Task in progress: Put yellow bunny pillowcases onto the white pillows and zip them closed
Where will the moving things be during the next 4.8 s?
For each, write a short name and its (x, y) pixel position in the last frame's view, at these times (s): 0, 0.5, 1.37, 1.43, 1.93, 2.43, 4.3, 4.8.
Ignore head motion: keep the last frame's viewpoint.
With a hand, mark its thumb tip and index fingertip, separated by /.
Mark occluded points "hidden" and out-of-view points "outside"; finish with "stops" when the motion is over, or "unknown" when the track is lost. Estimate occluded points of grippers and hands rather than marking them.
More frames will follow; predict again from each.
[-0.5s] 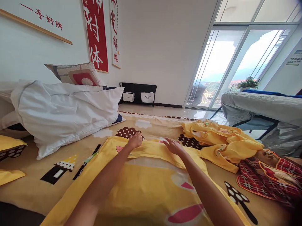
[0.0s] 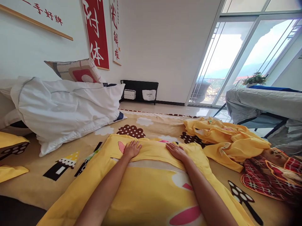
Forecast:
pillow in yellow bunny pillowcase: (150, 184) (151, 178) (150, 184) (150, 184) (151, 184) (149, 184) (149, 179) (149, 180)
left hand: (141, 144)/(138, 141) (118, 142)/(117, 139) (125, 153)/(127, 150) (127, 156)/(129, 150) (117, 187)/(121, 169) (104, 187)/(105, 170) (84, 189)/(82, 172) (124, 177)/(127, 161)

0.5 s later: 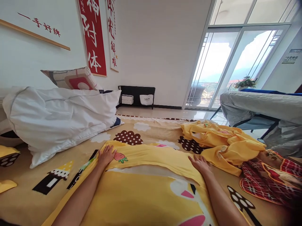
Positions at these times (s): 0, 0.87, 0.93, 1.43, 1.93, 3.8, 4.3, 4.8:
pillow in yellow bunny pillowcase: (149, 188) (148, 195) (148, 195) (148, 195) (146, 196) (147, 190) (145, 192) (143, 194)
left hand: (115, 150)/(113, 147) (121, 162)/(123, 158) (123, 166)/(125, 159) (112, 200)/(116, 180) (97, 202)/(98, 182) (76, 205)/(74, 185) (119, 189)/(123, 171) (116, 157)/(118, 149)

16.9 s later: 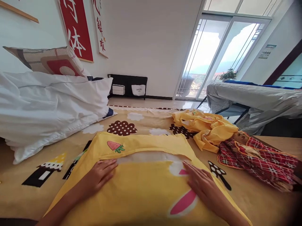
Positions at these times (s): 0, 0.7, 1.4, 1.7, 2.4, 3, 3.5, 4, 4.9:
pillow in yellow bunny pillowcase: (144, 177) (144, 181) (145, 178) (145, 178) (145, 179) (147, 177) (144, 181) (144, 183) (144, 184)
left hand: (110, 174)/(119, 165) (98, 157)/(102, 157) (101, 158)/(99, 162) (99, 154)/(98, 160) (99, 159)/(102, 156) (98, 159)/(99, 160) (113, 156)/(114, 159) (120, 156)/(123, 152) (151, 156)/(150, 152)
right hand: (190, 178)/(184, 162) (128, 178)/(127, 178) (108, 161)/(108, 163) (102, 158)/(104, 160) (102, 159)/(102, 157) unknown

